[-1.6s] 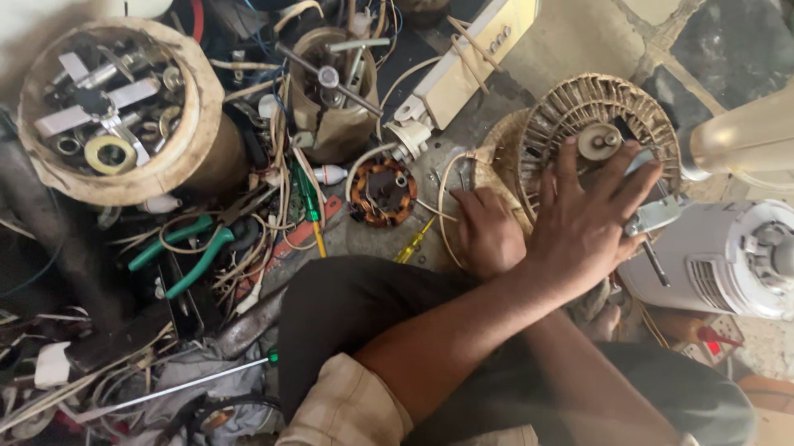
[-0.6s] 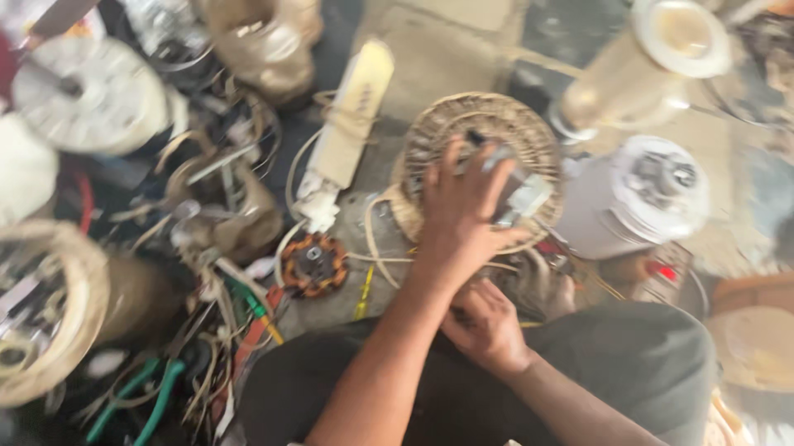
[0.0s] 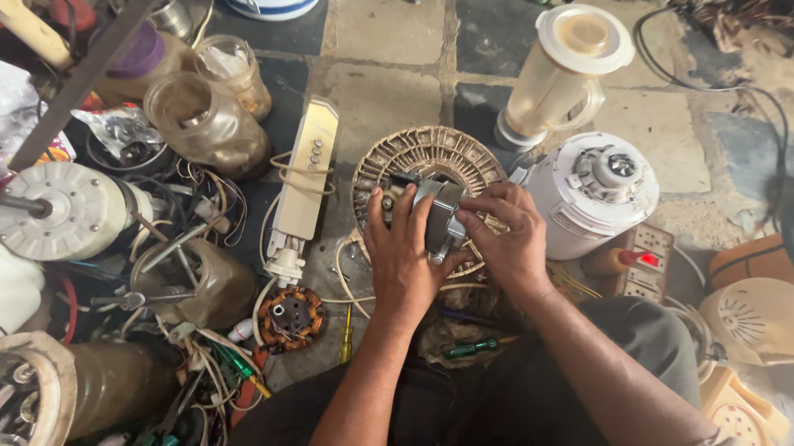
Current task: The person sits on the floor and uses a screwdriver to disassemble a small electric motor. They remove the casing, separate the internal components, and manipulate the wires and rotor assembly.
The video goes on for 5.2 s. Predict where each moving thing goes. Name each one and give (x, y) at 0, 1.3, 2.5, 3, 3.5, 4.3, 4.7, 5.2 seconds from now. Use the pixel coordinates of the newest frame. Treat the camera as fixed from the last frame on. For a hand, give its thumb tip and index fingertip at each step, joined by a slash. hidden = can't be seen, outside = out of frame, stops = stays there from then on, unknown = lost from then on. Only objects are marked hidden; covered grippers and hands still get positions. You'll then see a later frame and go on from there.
right hand: (462, 218)/(466, 201) (460, 212)/(466, 202) (459, 210)/(466, 203) (461, 212)/(466, 203) (460, 214)/(466, 204) (457, 210)/(447, 189) (459, 202)/(448, 189) (461, 203)/(450, 190)

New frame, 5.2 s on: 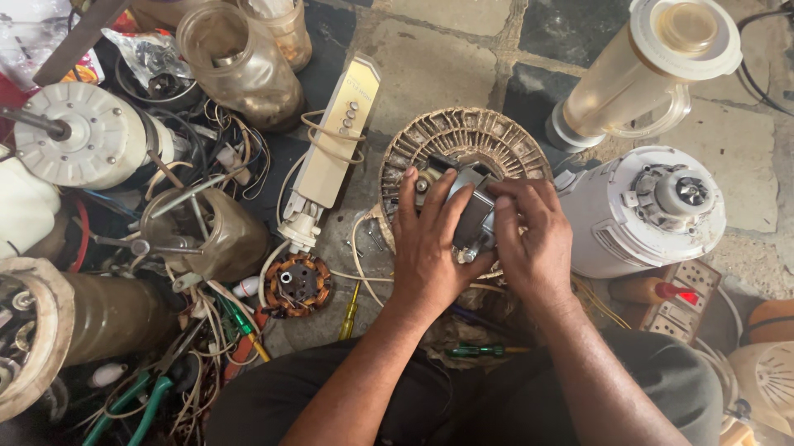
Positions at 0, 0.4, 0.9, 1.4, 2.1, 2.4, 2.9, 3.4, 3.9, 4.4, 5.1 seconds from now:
small grey electric fan motor: (466, 208) (467, 208) (466, 210) (467, 206) (466, 206) (467, 206) (466, 207) (470, 210) (507, 209) (515, 239) (486, 216)
green-handled screwdriver with yellow shaft: (494, 351) (494, 351) (494, 351) (494, 351) (494, 351) (494, 351) (494, 351) (494, 351) (494, 351) (491, 339) (488, 323)
left hand: (494, 254)/(468, 184) (493, 257)/(467, 185) (493, 258)/(468, 185) (493, 258)/(469, 184) (487, 253)/(468, 185) (488, 252)/(466, 185) (486, 252)/(467, 185) (502, 260)/(470, 185) (511, 257)/(508, 166) (487, 242)/(548, 262) (468, 257)/(504, 189)
right hand: (507, 204)/(497, 187) (505, 206)/(495, 184) (508, 202)/(501, 181) (509, 197)/(519, 157) (498, 213)/(504, 203) (503, 219)/(506, 204) (496, 219)/(504, 202) (538, 215)/(551, 203) (501, 320)/(504, 313) (474, 344)/(470, 339) (473, 335)/(482, 307)

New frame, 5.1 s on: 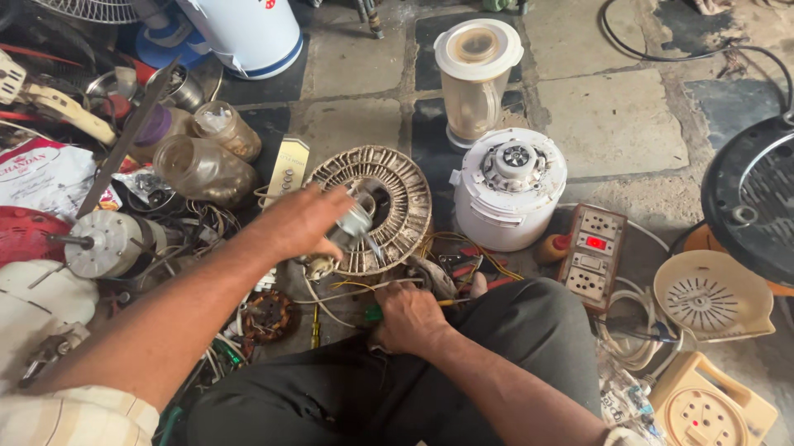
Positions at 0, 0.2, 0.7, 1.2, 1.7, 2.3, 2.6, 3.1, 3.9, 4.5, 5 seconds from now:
small grey electric fan motor: (342, 228) (314, 216) (336, 223) (341, 215) (340, 219) (338, 220) (339, 219) (338, 218) (340, 223) (320, 215) (318, 223)
green-handled screwdriver with yellow shaft: (387, 312) (403, 311) (464, 236) (386, 244) (376, 239) (378, 229) (380, 231) (380, 231) (380, 232) (403, 229) (374, 230)
left hand: (338, 262)/(351, 205) (329, 224)/(299, 187) (331, 199)/(319, 181) (320, 188)/(319, 182) (318, 189)/(319, 183) (315, 191)/(317, 184) (314, 193)/(316, 188) (314, 192)/(317, 185) (319, 194)/(322, 188) (302, 224)/(277, 197) (306, 231)/(279, 210)
right hand: (382, 326)/(385, 301) (374, 321)/(381, 303) (483, 206)/(474, 215) (403, 266)/(410, 248) (387, 255)/(385, 230) (382, 242)/(400, 229) (386, 233)/(402, 235) (378, 243)/(400, 236) (378, 244)/(400, 233) (383, 244)/(405, 228) (339, 256)/(370, 219)

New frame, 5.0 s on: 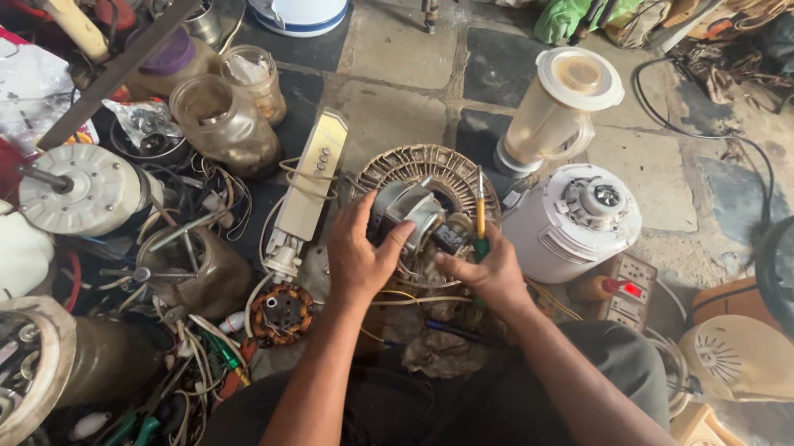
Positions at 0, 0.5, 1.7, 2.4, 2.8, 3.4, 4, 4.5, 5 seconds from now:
small grey electric fan motor: (416, 216) (455, 219) (457, 210) (458, 211) (457, 210) (457, 210) (459, 208) (457, 210) (455, 214)
green-handled screwdriver with yellow shaft: (480, 235) (504, 277) (494, 274) (488, 267) (487, 266) (498, 268) (500, 266) (497, 268) (490, 277)
left hand: (410, 223)/(376, 192) (446, 172)/(421, 175) (441, 233)/(419, 206) (442, 231)/(419, 207) (445, 231)/(422, 207) (446, 229)/(424, 205) (446, 228)/(423, 206) (446, 229)/(423, 207) (442, 234)/(419, 210)
right hand: (436, 257)/(461, 221) (486, 219)/(473, 252) (503, 293)/(497, 261) (495, 295)/(492, 263) (501, 296)/(490, 262) (495, 287)/(515, 274) (509, 277)/(513, 277) (503, 279)/(515, 275) (496, 281)/(497, 308)

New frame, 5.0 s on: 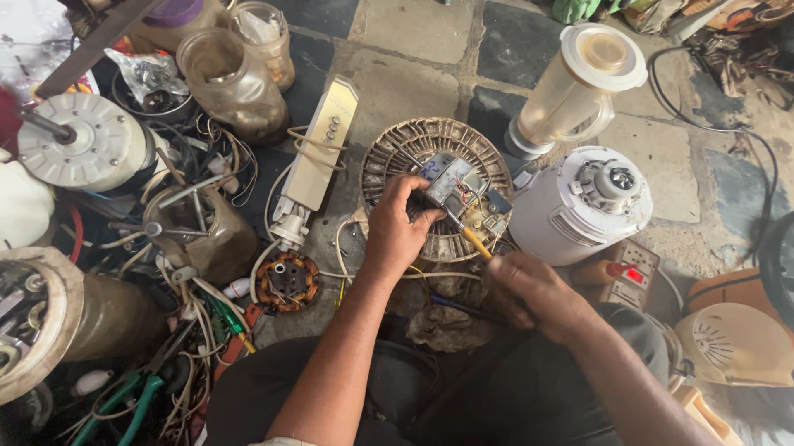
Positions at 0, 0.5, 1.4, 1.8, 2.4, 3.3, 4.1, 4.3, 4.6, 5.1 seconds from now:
small grey electric fan motor: (459, 192) (459, 194) (453, 196) (432, 195) (414, 194) (406, 198) (441, 203) (435, 204) (421, 212) (424, 215)
green-handled screwdriver with yellow shaft: (489, 258) (500, 249) (480, 267) (550, 245) (545, 241) (537, 239) (528, 243) (530, 242) (510, 249) (505, 248)
left hand: (443, 211)/(423, 184) (443, 213)/(423, 187) (437, 216)/(418, 190) (390, 146)/(378, 160) (380, 141)/(373, 148) (363, 148)/(368, 146) (444, 161)/(428, 163) (432, 172)/(423, 161) (406, 189)/(409, 167) (409, 192)/(413, 170)
right hand: (495, 261)/(493, 289) (502, 267)/(516, 252) (499, 259)/(470, 253) (569, 248)/(552, 226) (559, 243)/(545, 223) (546, 248)/(533, 227) (530, 261)/(534, 234) (535, 259)/(535, 235) (518, 263)/(515, 240) (511, 264)/(509, 239)

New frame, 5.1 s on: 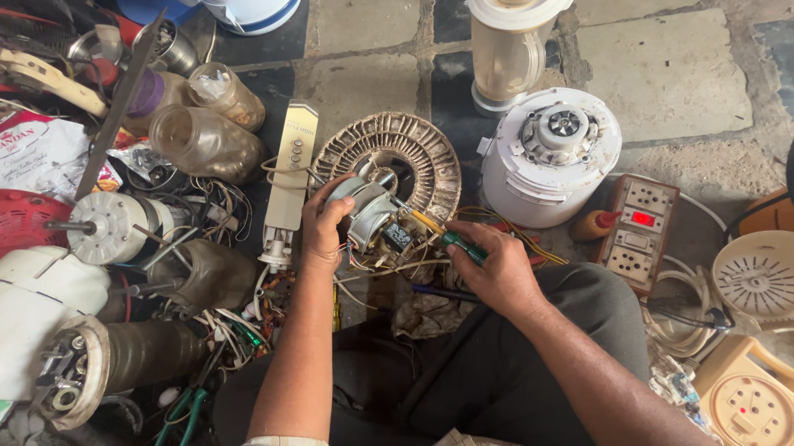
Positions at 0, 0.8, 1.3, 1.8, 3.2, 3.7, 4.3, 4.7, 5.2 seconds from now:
small grey electric fan motor: (372, 217) (370, 216) (380, 215) (381, 212) (388, 192) stops
green-handled screwdriver with yellow shaft: (444, 234) (434, 227) (432, 224) (453, 218) (439, 201) stops
left hand: (345, 202)/(353, 177) (343, 201)/(352, 177) (356, 191)/(362, 174) (348, 188)/(329, 175) (336, 159)/(334, 167) (329, 155)/(338, 166) (323, 163)/(329, 162) (327, 162)/(334, 160) (327, 153)/(332, 168)
right hand: (451, 249)/(450, 222) (448, 253)/(437, 226) (447, 247)/(435, 220) (442, 224)/(450, 208) (415, 242)/(433, 179) (414, 243)/(432, 181) (401, 245)/(430, 181) (403, 245)/(429, 184) (407, 246)/(438, 182)

